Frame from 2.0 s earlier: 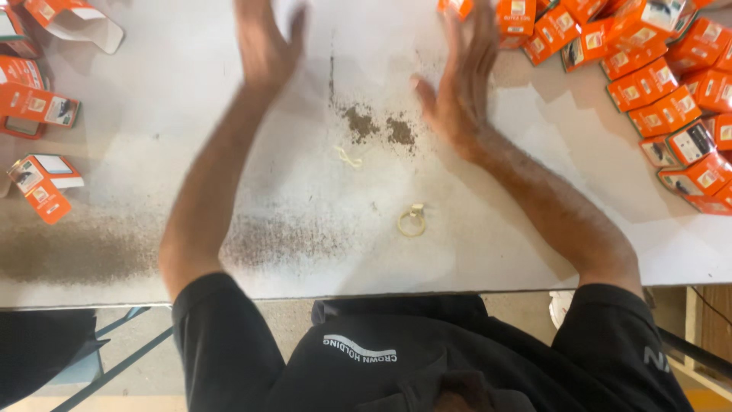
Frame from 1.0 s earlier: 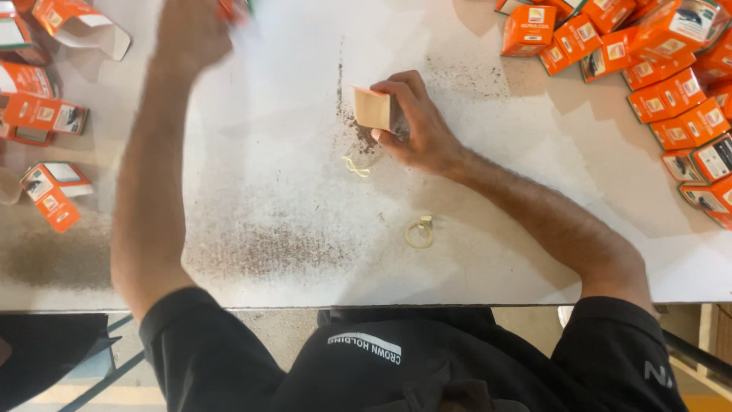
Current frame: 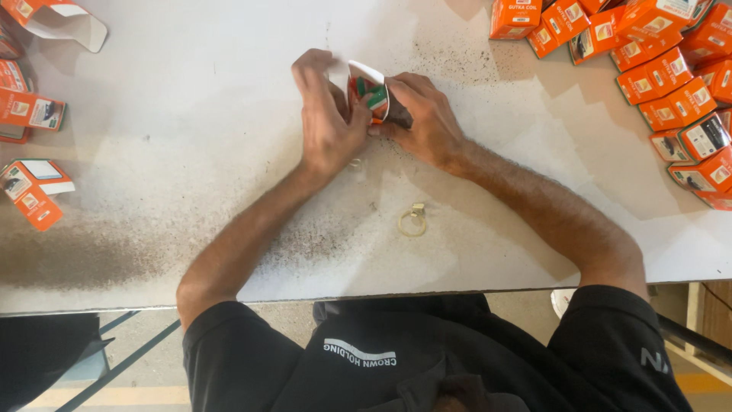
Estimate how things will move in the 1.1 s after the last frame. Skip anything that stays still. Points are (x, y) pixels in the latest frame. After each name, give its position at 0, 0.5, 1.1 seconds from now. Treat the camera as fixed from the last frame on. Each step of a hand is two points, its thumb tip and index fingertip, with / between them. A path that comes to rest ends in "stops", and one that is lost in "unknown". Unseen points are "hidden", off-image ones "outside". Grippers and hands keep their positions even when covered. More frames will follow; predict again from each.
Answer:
small orange carton: (371, 96) (363, 103) (372, 112)
left hand: (355, 100)/(343, 69) (351, 104)/(360, 89) (360, 112)/(370, 90)
right hand: (375, 134)/(378, 83) (381, 129)/(369, 96) (371, 126)/(387, 97)

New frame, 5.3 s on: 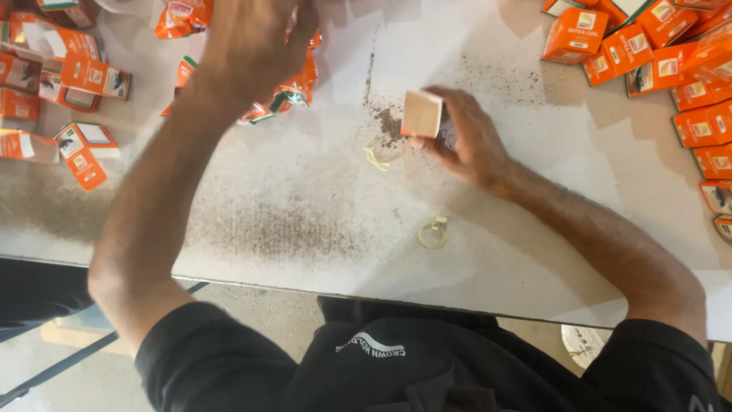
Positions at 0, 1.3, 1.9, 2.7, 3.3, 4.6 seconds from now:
small orange carton: (423, 119) (425, 142) (417, 149) (424, 159) (424, 156) hidden
left hand: (317, 38)/(313, 8) (422, 143)/(421, 130) (396, 137)/(415, 136) (420, 172)/(428, 152) (415, 161)/(410, 158) unknown
right hand: (410, 141)/(424, 92) (423, 179)/(439, 133) (426, 176)/(426, 143) (429, 173)/(451, 143) (422, 179)/(439, 149) (482, 125)/(496, 70)

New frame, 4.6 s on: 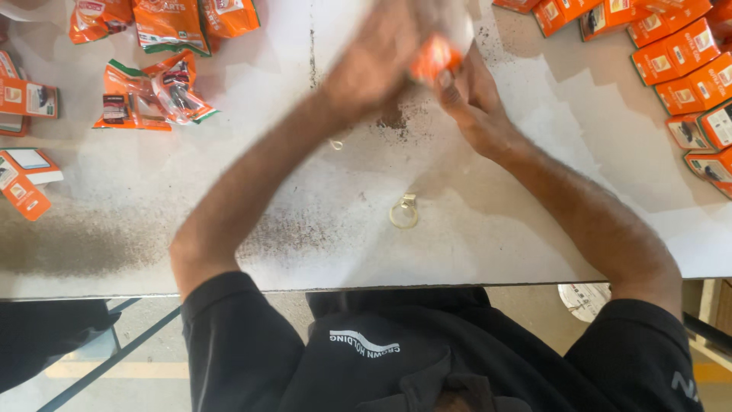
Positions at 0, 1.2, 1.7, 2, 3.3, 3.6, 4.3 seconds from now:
small orange carton: (438, 55) (402, 108) (397, 102) (392, 98) (407, 122) (455, 46) hidden
orange and green plastic pouch: (231, 16) (399, 112) (393, 96) (385, 98) hidden hidden hidden
right hand: (434, 88)/(443, 29) (398, 139)/(409, 88) (398, 135)/(425, 78) (400, 134)/(393, 91) (410, 111)/(402, 82) (437, 81)/(464, 31) (392, 127)/(414, 50)

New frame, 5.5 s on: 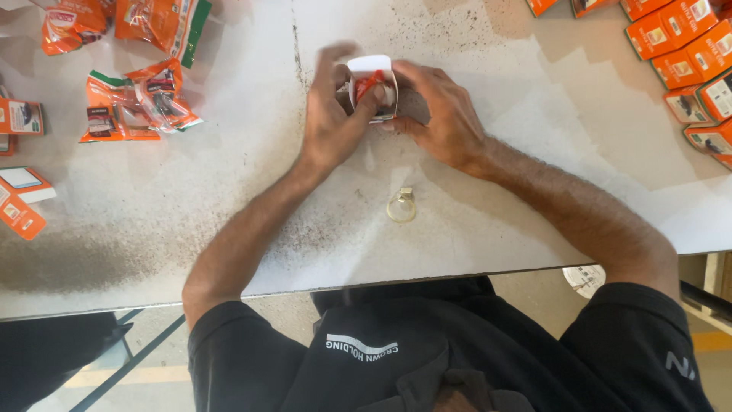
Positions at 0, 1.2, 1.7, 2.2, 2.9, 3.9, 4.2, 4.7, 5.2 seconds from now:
small orange carton: (375, 90) (384, 102) (387, 91) outside outside stops
orange and green plastic pouch: (164, 97) (164, 97) (164, 97) (164, 97) (218, 93) (317, 105) (348, 109) (349, 115) hidden
left hand: (371, 92)/(355, 59) (385, 121)/(384, 103) (368, 105)/(369, 82) outside (235, 94)/(227, 71) (369, 114)/(369, 108) (353, 109)/(332, 75) (348, 121)/(355, 93) (363, 121)/(368, 102)
right hand: (384, 128)/(395, 68) (395, 124)/(414, 85) (397, 104)/(404, 43) (380, 105)/(405, 18) (379, 133)/(372, 82) (374, 139)/(371, 88) (375, 135)/(375, 80) (380, 137)/(362, 96) (376, 133)/(390, 96)

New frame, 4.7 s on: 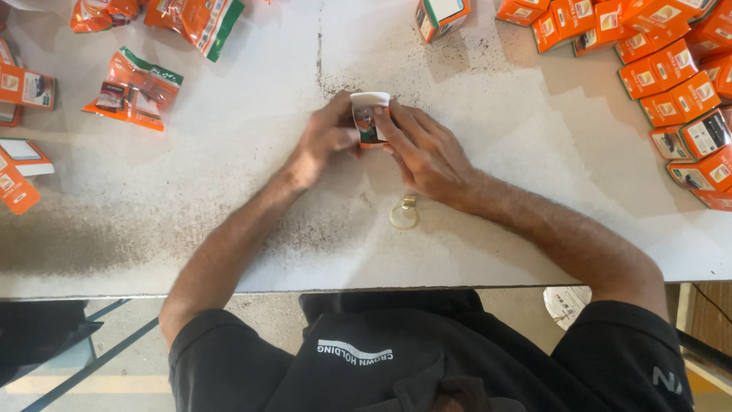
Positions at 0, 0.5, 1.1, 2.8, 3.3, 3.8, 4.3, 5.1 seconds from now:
small orange carton: hidden hidden hidden (190, 99) (186, 94) (387, 122) (382, 135) (373, 126)
small orange carton: hidden hidden hidden (30, 41) (43, 114) stops
orange and green plastic pouch: (134, 88) (134, 88) (134, 88) (134, 88) (134, 88) (134, 88) (349, 153) (375, 129)
left hand: (362, 132)/(370, 107) (376, 132)/(384, 115) (382, 152)/(379, 145) (92, 33)/(52, 1) (220, 117)/(162, 68) (298, 87)/(260, 47) (347, 173)/(333, 165) (362, 131)/(357, 106)
right hand: (389, 150)/(379, 109) (386, 146)/(404, 112) (390, 147)/(407, 110) (388, 75)/(393, 26) (361, 133)/(357, 82) (376, 154)/(385, 88) (385, 163)/(383, 117) (378, 165)/(381, 114)

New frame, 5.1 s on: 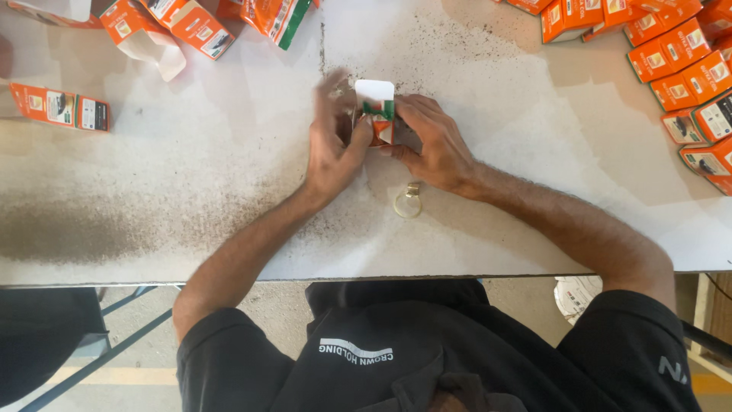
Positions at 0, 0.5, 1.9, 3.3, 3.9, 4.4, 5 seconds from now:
small orange carton: (375, 117) (374, 119) (390, 103) (489, 13) stops
small orange carton: (201, 30) (201, 30) (201, 30) (400, 87) (395, 89) (389, 94) (394, 110)
orange and green plastic pouch: (276, 17) (276, 17) (276, 17) (395, 106) (393, 93) (381, 94) hidden
left hand: (364, 121)/(360, 97) (360, 134)/(371, 107) (337, 107)/(334, 97) (401, 120)/(388, 105) (390, 103)/(376, 65) (383, 106)/(387, 80) (395, 129)/(399, 97)
right hand: (380, 156)/(383, 104) (383, 150)/(381, 110) (403, 111)/(407, 70) (407, 127)/(412, 83) (398, 130)/(408, 79) (399, 129)/(393, 87) (404, 127)/(416, 95)

